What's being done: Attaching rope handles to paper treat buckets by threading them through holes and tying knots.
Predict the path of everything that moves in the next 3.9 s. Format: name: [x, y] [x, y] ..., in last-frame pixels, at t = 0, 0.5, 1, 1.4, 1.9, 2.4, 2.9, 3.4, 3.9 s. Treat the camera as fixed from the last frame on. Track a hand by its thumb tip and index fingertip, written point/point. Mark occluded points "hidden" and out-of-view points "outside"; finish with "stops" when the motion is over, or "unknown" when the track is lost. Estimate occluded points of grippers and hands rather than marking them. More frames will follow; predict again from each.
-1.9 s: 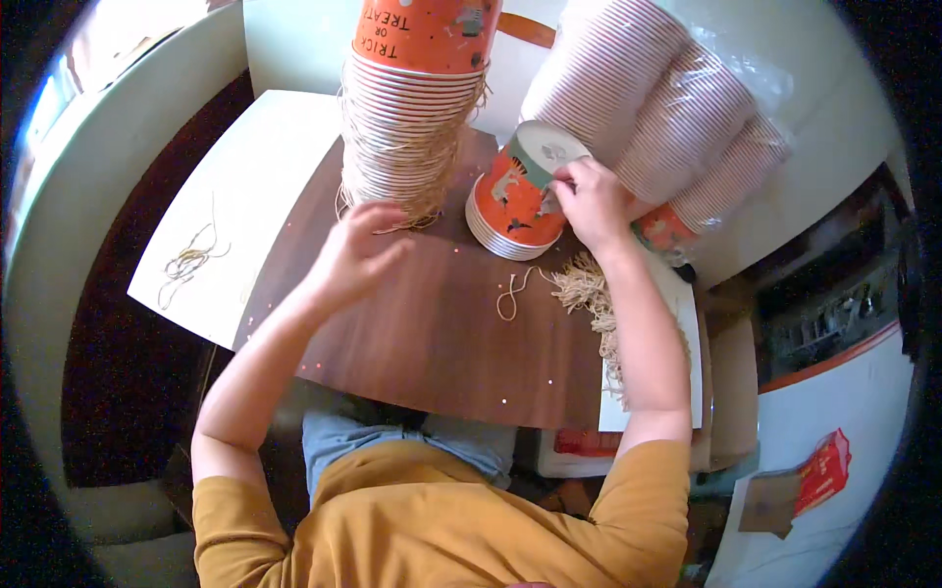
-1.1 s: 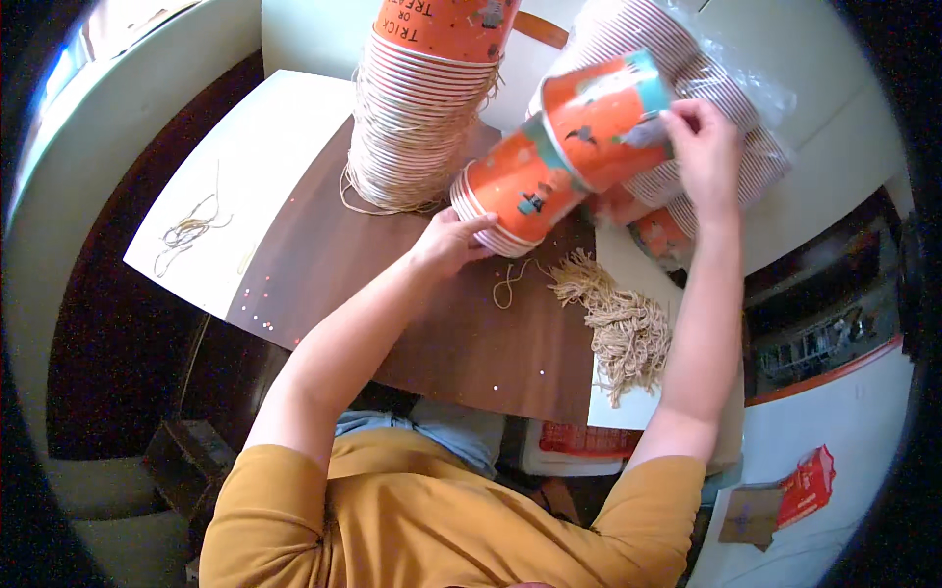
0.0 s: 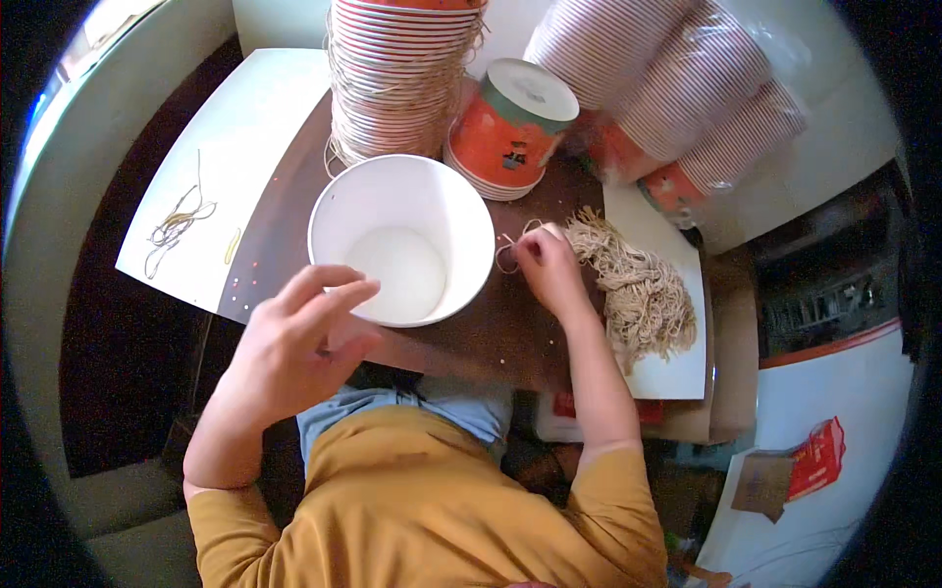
orange paper treat bucket: [400, 243] [400, 243] [400, 243] [400, 243] [400, 243] [409, 250] [416, 256] stops
piece of tan twine: [508, 253] [493, 292] [469, 352] [438, 357] [413, 338] [449, 280] [458, 288] [459, 290] [463, 295]
left hand: [365, 330]/[377, 293] [465, 305]/[485, 269] [459, 364]/[455, 358] [436, 370]/[417, 370] [355, 298]/[341, 289] [328, 209]/[340, 197] [336, 211]/[350, 201] [337, 211]/[351, 204] [340, 217]/[353, 210]
right hand: [517, 249]/[523, 247] [514, 307]/[523, 297] [487, 356]/[473, 342] [450, 355]/[441, 345] [377, 277]/[374, 270] [360, 211]/[367, 215] [369, 208]/[376, 215] [373, 204]/[375, 211] [366, 213]/[371, 220]

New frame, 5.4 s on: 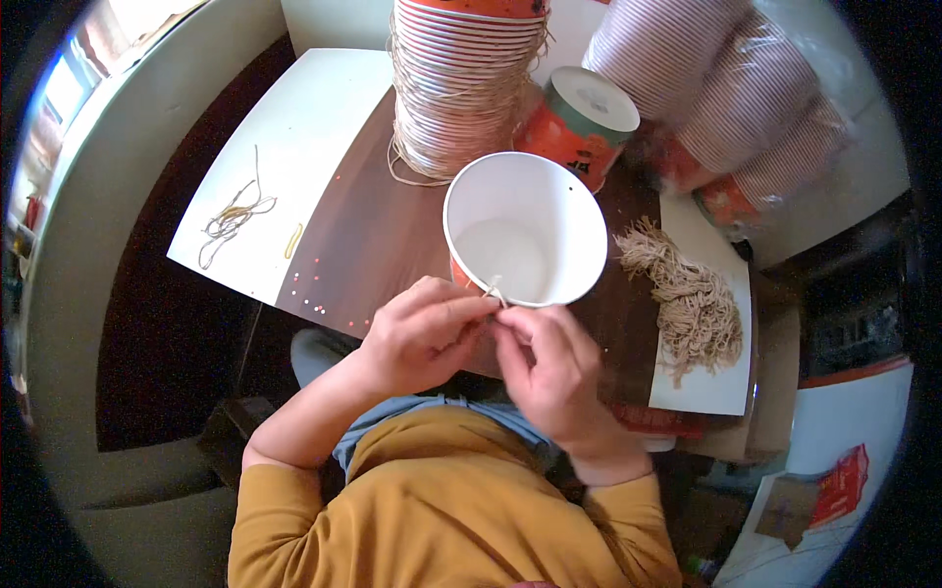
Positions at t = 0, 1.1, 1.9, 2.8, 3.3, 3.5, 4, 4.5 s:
orange paper treat bucket: [521, 232] [496, 228] [408, 212] [413, 226] [433, 234] [484, 235] [524, 288] [524, 288]
piece of tan twine: [493, 294] [459, 313] [430, 302] [446, 310] [425, 361] [386, 306] [470, 321] [458, 297]
left hand: [479, 330]/[490, 297] [450, 323]/[440, 316] [422, 317]/[421, 301] [423, 333]/[424, 317] [387, 415]/[371, 400] [207, 271]/[243, 276] [387, 205]/[414, 228] [412, 261]/[416, 248]
right hand: [498, 331]/[507, 318] [479, 330]/[478, 305] [453, 307]/[423, 292] [472, 317]/[484, 287] [466, 323]/[466, 313] [532, 326]/[532, 317] [572, 305]/[565, 253] [403, 237]/[398, 233]

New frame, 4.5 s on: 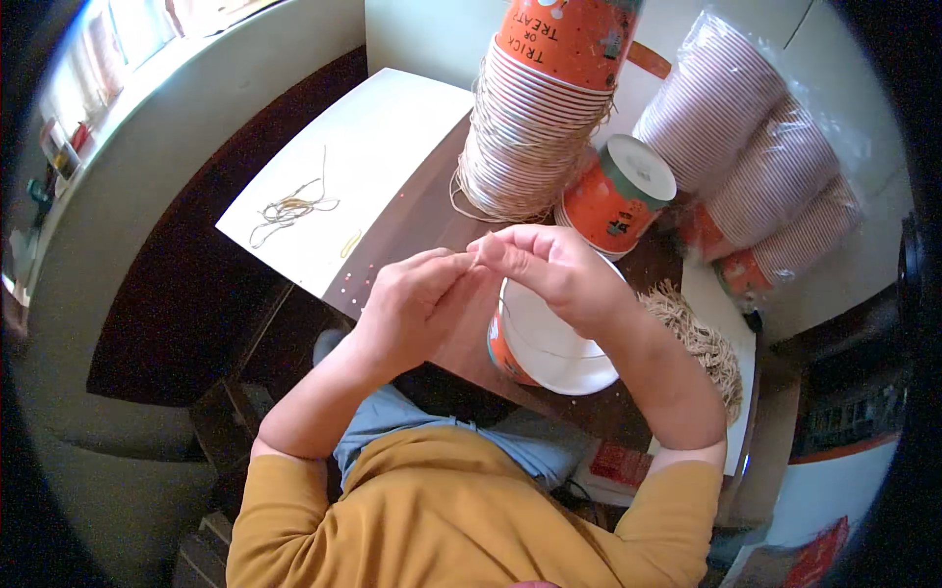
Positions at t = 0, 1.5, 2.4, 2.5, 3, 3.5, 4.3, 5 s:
orange paper treat bucket: [551, 326] [551, 326] [559, 326] [560, 326] [565, 346] [561, 359] [546, 329] [527, 273]
piece of tan twine: [509, 318] [564, 353] [506, 290] [515, 297] [511, 343] [485, 345] [500, 354] [505, 331]
left hand: [474, 280]/[479, 270] [476, 272]/[483, 262] [488, 293]/[493, 284] [484, 295]/[482, 290] [482, 323]/[490, 337] [485, 339]/[493, 343] [481, 358]/[483, 344] [496, 347]/[507, 334]
right hand: [479, 257]/[466, 254] [526, 304]/[527, 303] [506, 294]/[509, 291] [510, 303]/[515, 296] [530, 327]/[541, 325] [490, 330]/[494, 316] [509, 366]/[517, 361] [515, 366]/[522, 361]

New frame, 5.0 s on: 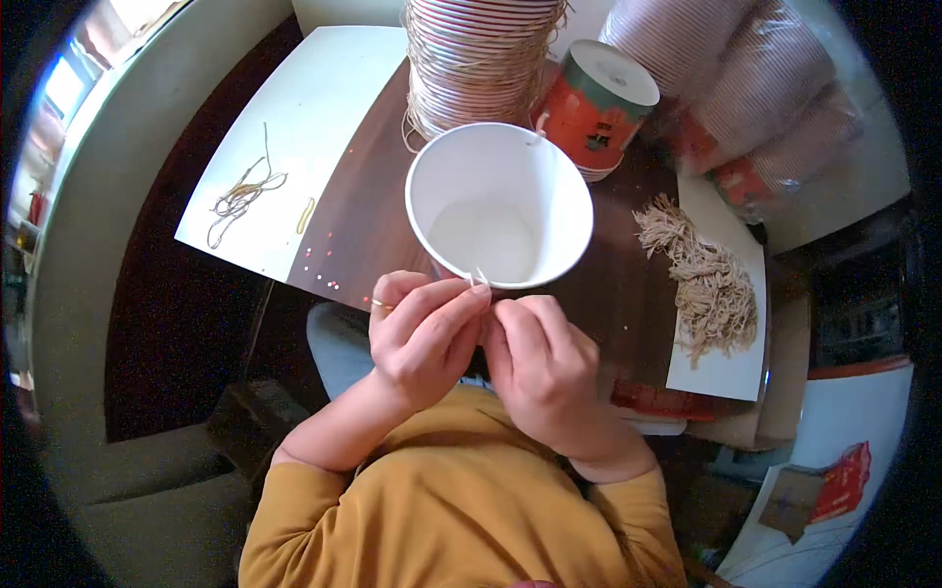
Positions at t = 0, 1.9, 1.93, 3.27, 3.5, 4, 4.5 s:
orange paper treat bucket: [497, 207] [378, 198] [380, 197] [424, 170] [420, 174] [400, 205] [394, 216]
piece of tan twine: [480, 281] [365, 193] [368, 198] [426, 165] [437, 169] [412, 181] [403, 197]
left hand: [474, 300]/[481, 284] [391, 292]/[387, 287] [384, 291]/[380, 287] [350, 222]/[362, 199] [378, 248]/[386, 227] [361, 306]/[366, 278] [358, 317]/[366, 303]
right hand: [500, 319]/[506, 313] [428, 272]/[407, 274] [426, 272]/[406, 274] [434, 238]/[425, 219] [423, 251]/[426, 221] [391, 291]/[401, 274] [418, 308]/[427, 280]

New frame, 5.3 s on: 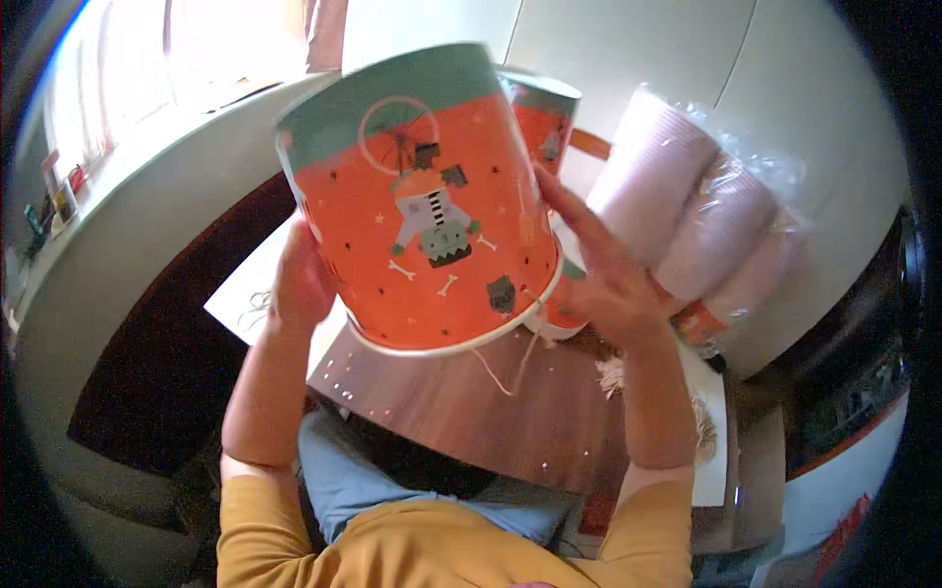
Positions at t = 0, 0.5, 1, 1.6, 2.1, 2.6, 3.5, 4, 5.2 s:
orange paper treat bucket: [419, 203] [545, 54] [537, 101] [535, 183] stops
orange paper treat bucket: [564, 298] [564, 298] [564, 298] [579, 273] [606, 289] [647, 308] [494, 361] stops
short stack of orange paper buckets: [556, 326] [556, 326] [556, 326] [559, 316] [569, 325] [554, 303] [567, 284] stops
piece of tan twine: [511, 385] [517, 173] [515, 172] hidden hidden hidden hidden hidden hidden
piece of tan twine: hidden hidden hidden hidden hidden hidden [663, 383] [652, 328] [501, 358]
left hand: [280, 224]/[337, 182] [504, 36]/[493, 24] [513, 74]/[499, 80] [505, 311]/[487, 281] [557, 317]/[565, 314] [532, 302]/[517, 287] [446, 413]/[458, 373] [520, 364]/[534, 331] [495, 372]/[490, 381]
right hand: [549, 269]/[540, 171] [554, 85]/[591, 51] [548, 115]/[565, 104] [598, 277]/[609, 265] [644, 263]/[652, 263] [725, 337]/[714, 331] [671, 379]/[673, 379] [680, 305]/[676, 310] [500, 377]/[487, 346]

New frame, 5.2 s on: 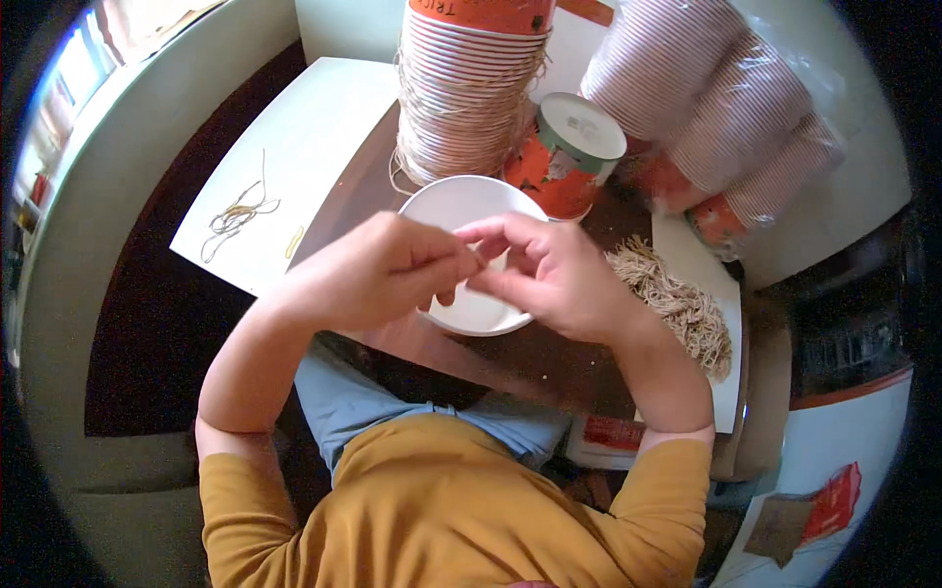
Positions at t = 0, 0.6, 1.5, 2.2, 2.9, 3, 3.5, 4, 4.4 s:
orange paper treat bucket: [474, 253] [474, 253] [495, 265] [493, 267] [508, 281] [510, 302] [535, 267] [531, 254] [518, 254]
piece of tan twine: [475, 256] [551, 311] [453, 323] [471, 309] [527, 360] [519, 372] [457, 286] [513, 316] [504, 324]
left hand: [467, 275]/[464, 287] [431, 348]/[417, 337] [447, 338]/[441, 324] [434, 332]/[423, 324] [432, 319]/[426, 308] [431, 320]/[423, 309] [423, 315]/[421, 315] [427, 286]/[431, 288] [483, 315]/[478, 297]
right hand: [475, 281]/[456, 240] [479, 310]/[474, 305] [469, 327]/[466, 328] [459, 319]/[454, 312] [456, 311]/[447, 304] [458, 325]/[447, 300] [503, 334]/[490, 281] [519, 332]/[526, 316] [517, 337]/[525, 329]

